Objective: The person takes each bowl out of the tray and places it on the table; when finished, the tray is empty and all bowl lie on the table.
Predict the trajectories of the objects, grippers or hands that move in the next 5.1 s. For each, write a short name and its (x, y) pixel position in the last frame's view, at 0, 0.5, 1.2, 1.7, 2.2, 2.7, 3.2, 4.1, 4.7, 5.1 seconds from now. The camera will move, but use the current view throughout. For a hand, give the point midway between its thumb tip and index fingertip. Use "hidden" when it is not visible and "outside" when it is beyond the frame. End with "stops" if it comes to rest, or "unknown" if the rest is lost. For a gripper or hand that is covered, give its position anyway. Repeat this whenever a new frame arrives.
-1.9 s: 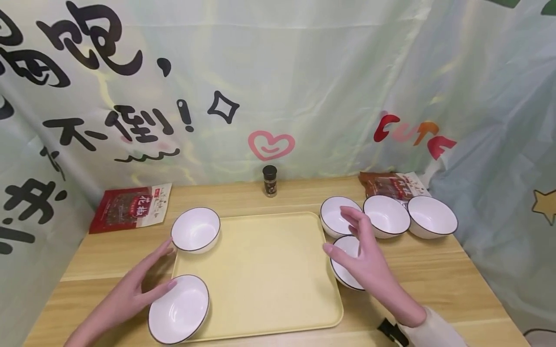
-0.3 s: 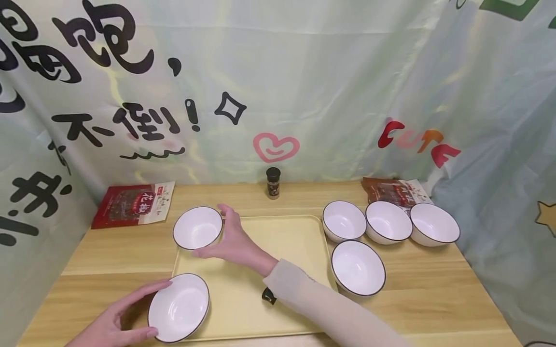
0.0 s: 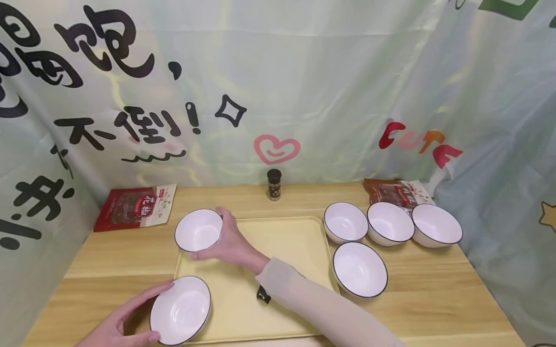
white bowl with black rim: (199, 231) (199, 232) (201, 232) (204, 227) (221, 221) (250, 227) (304, 226) (385, 232) (422, 253) (423, 264)
right hand: (207, 231) (205, 232) (207, 233) (209, 228) (226, 222) (257, 226) (309, 227) (393, 232) (431, 254) (433, 265)

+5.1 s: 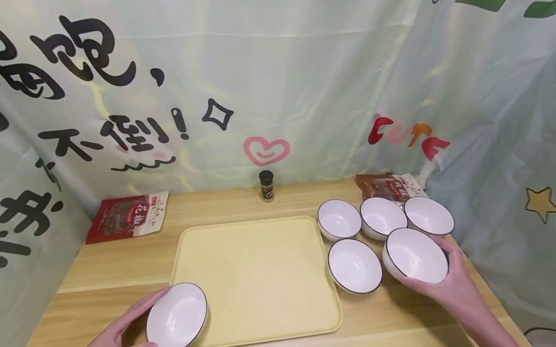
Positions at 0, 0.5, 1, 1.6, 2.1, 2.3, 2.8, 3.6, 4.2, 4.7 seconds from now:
white bowl with black rim: (415, 257) (410, 263) (407, 263) stops
left hand: (167, 313) (168, 313) (170, 314) (168, 313) (166, 312) (164, 302) (158, 274) (181, 257) stops
right hand: (426, 258) (422, 264) (419, 263) (419, 264) (423, 249) (419, 243) (391, 232) (291, 238) (207, 285) (182, 313)

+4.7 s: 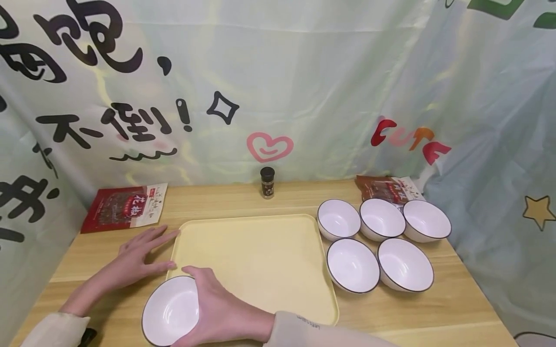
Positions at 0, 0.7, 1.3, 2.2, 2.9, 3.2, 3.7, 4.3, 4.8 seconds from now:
white bowl with black rim: (174, 310) (174, 311) (179, 306) (215, 277) (280, 240) (305, 230) (367, 219) (433, 223) (465, 244)
right hand: (180, 307) (177, 313) (183, 310) (220, 279) (285, 241) (312, 231) (375, 218) (441, 221) (474, 241)

